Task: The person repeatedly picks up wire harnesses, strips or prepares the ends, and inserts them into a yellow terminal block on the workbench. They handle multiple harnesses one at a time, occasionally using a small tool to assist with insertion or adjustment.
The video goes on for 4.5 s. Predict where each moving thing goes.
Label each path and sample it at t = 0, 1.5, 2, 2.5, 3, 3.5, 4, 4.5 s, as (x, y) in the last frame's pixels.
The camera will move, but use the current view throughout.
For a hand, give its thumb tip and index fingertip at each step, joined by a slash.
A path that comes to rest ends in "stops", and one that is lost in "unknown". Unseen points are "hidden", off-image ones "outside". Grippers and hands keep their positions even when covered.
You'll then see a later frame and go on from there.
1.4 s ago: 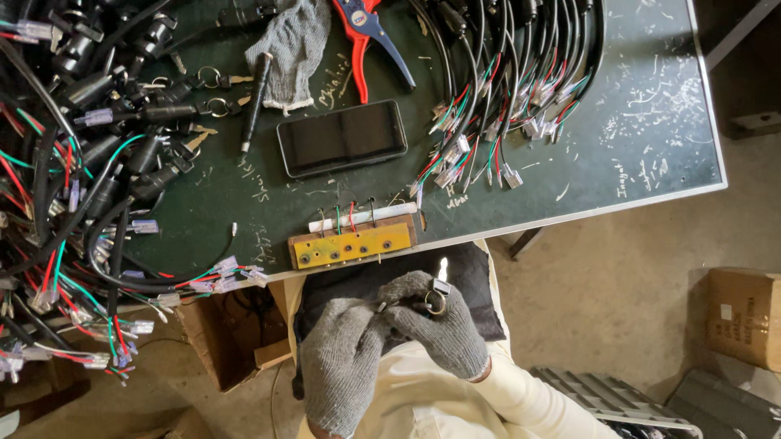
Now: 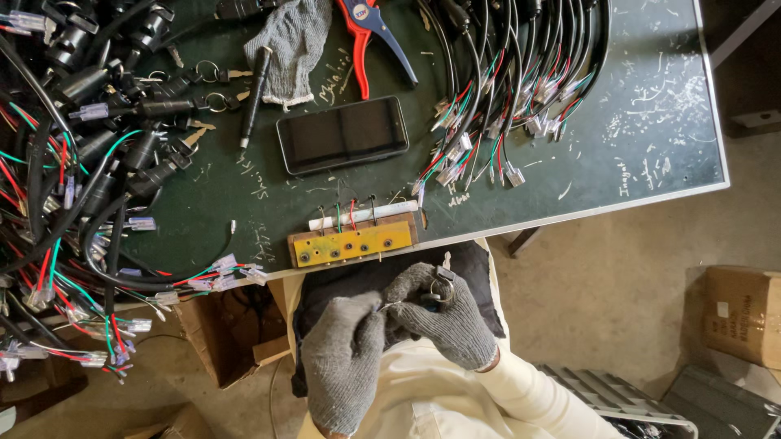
black ignition switch wire harness with keys: (420, 302) (419, 304) (420, 301) (413, 298) (395, 321) (391, 309) (390, 301) (387, 301)
left hand: (377, 315)/(371, 309) (369, 311)/(365, 296) (386, 314)/(381, 305) (383, 309)/(375, 308) (365, 296)/(364, 289) (360, 291)/(358, 292) (360, 267)/(354, 271) (348, 278)/(346, 270)
right hand: (392, 307)/(394, 296) (398, 305)/(400, 303) (399, 303)/(401, 296) (390, 304)/(388, 303) (391, 274)/(385, 282) (385, 263)/(380, 277) (384, 265)/(377, 269) (382, 263)/(376, 268)

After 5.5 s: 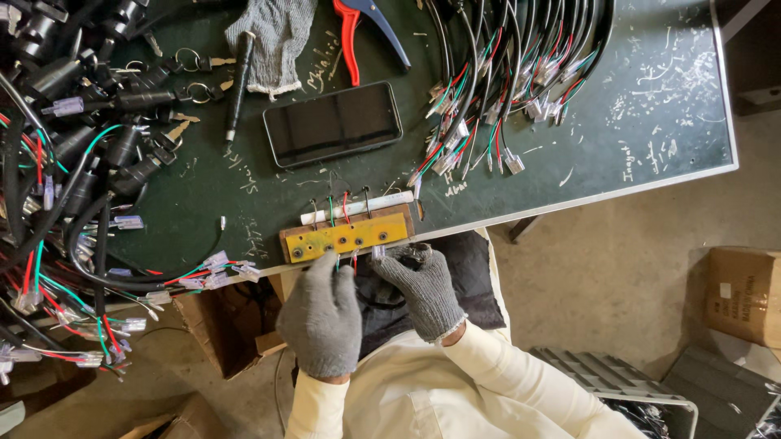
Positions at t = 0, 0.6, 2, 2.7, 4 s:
black ignition switch wire harness with keys: (383, 296) (382, 294) (383, 306) (379, 313) (442, 349)
left hand: (350, 264)/(331, 254) (329, 274)/(323, 278) (400, 325)/(381, 327) (339, 317)/(324, 297) (423, 359)/(394, 327)
right hand: (378, 260)/(373, 261) (378, 260)/(374, 260) (374, 336)/(373, 326) (370, 332)/(363, 324) (428, 334)/(425, 327)

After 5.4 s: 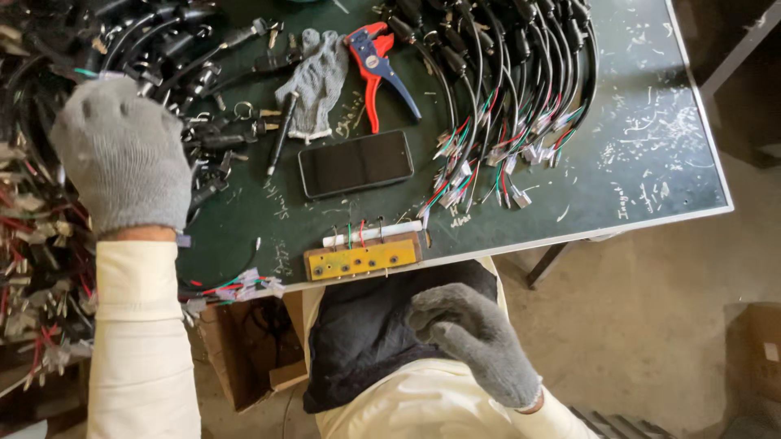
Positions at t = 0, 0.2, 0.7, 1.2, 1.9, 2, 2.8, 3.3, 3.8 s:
black ignition switch wire harness with keys: hidden hidden (23, 116) (429, 372) (285, 396) (281, 396) (400, 373) (420, 339) (409, 346)
left hand: (154, 120)/(157, 120) (210, 156)/(187, 146) (61, 147)/(48, 121) (395, 379)/(398, 363) (238, 361)/(244, 366) (234, 372)/(239, 379) (358, 349)/(359, 340) (375, 341)/(363, 334) (375, 344)/(368, 344)
right hand: (436, 332)/(420, 304) (421, 358)/(406, 332) (417, 382)/(404, 350) (469, 362)/(437, 354) (313, 381)/(334, 411) (319, 388)/(337, 410) (406, 353)/(393, 343) (406, 332)/(406, 335) (401, 339)/(400, 329)

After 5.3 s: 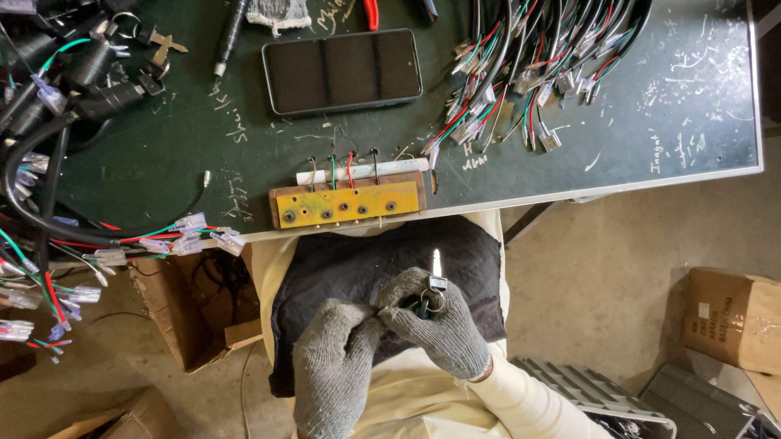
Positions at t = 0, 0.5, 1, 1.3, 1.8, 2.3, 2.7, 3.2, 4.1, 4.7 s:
black ignition switch wire harness with keys: (415, 310) (414, 315) (416, 314) (415, 314) (404, 316) (400, 284) (398, 271) (391, 260) stops
left hand: (378, 320)/(370, 312) (374, 324)/(369, 320) (372, 327)/(366, 323) (369, 326)/(361, 326) (358, 306)/(356, 287) (364, 289)/(367, 288) (360, 277)/(362, 276) (346, 246)/(339, 252) (323, 244)/(319, 260) (349, 243)/(339, 246)
right hand: (386, 315)/(387, 306) (386, 326)/(386, 313) (384, 324)/(384, 315) (385, 322)/(383, 317) (402, 296)/(384, 292) (389, 247)/(378, 249) (388, 236)/(377, 237) (383, 233)/(377, 230) stops

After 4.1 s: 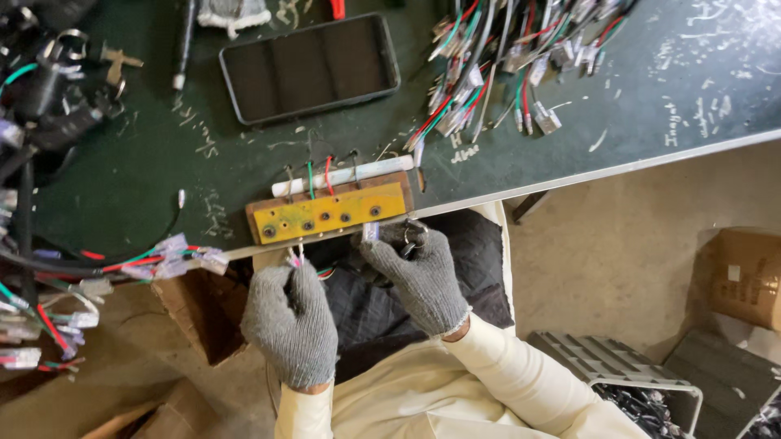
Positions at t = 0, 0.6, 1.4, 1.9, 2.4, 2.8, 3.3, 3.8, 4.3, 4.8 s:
black ignition switch wire harness with keys: (373, 268) (373, 270) (379, 270) (377, 272) (378, 271) (400, 302) (386, 311) stops
left hand: (303, 261)/(300, 277) (326, 261)/(315, 266) (347, 251)/(333, 258) (329, 253)/(323, 259) (328, 240)/(318, 247) (429, 343)/(381, 310) (417, 362)/(377, 340) (389, 370)/(401, 342) (351, 342)/(328, 313) (380, 353)/(354, 337)
right hand: (368, 245)/(363, 238) (366, 242)/(362, 238) (367, 244)/(362, 239) (367, 244)/(363, 238) (371, 248)/(368, 244) (376, 317)/(370, 287) (382, 357)/(379, 334) (373, 357)/(369, 336) stops

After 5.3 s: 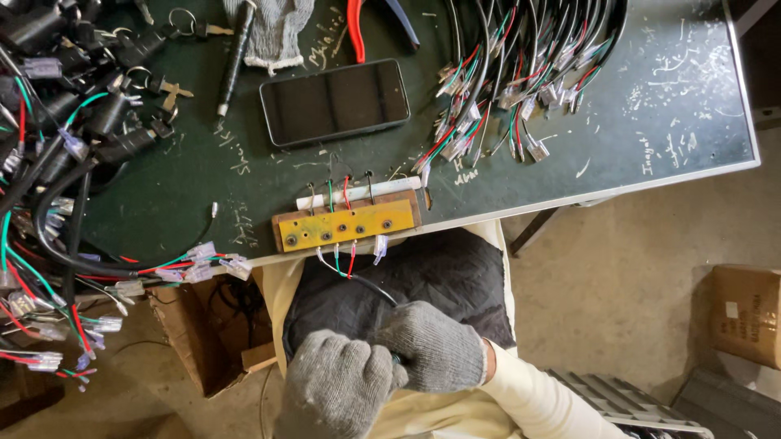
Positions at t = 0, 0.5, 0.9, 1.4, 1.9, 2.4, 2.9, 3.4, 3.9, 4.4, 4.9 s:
black ignition switch wire harness with keys: (395, 312) (391, 303) (385, 317) (381, 307) (387, 297) (424, 351) hidden hidden hidden hidden hidden
black ignition switch wire harness with keys: hidden hidden hidden hidden hidden hidden hidden hidden hidden (472, 291) (370, 398)
left hand: (404, 360)/(381, 355) (388, 353)/(358, 349) (373, 387)/(347, 375) (307, 355)/(293, 343) (381, 326)/(363, 307) (401, 368)/(387, 310) (517, 233)/(510, 179) (263, 166)/(245, 145) outside (407, 314)/(397, 293) (308, 344)/(290, 329)
right hand: (379, 371)/(378, 355) (376, 342)/(367, 318) (368, 368)/(350, 338) (363, 319)/(351, 307) (359, 333)/(359, 309) (441, 378)/(411, 339) (667, 294)/(679, 205) (476, 241)/(507, 193) (450, 224)/(461, 195) (598, 311)/(497, 231) (412, 387)/(404, 398)

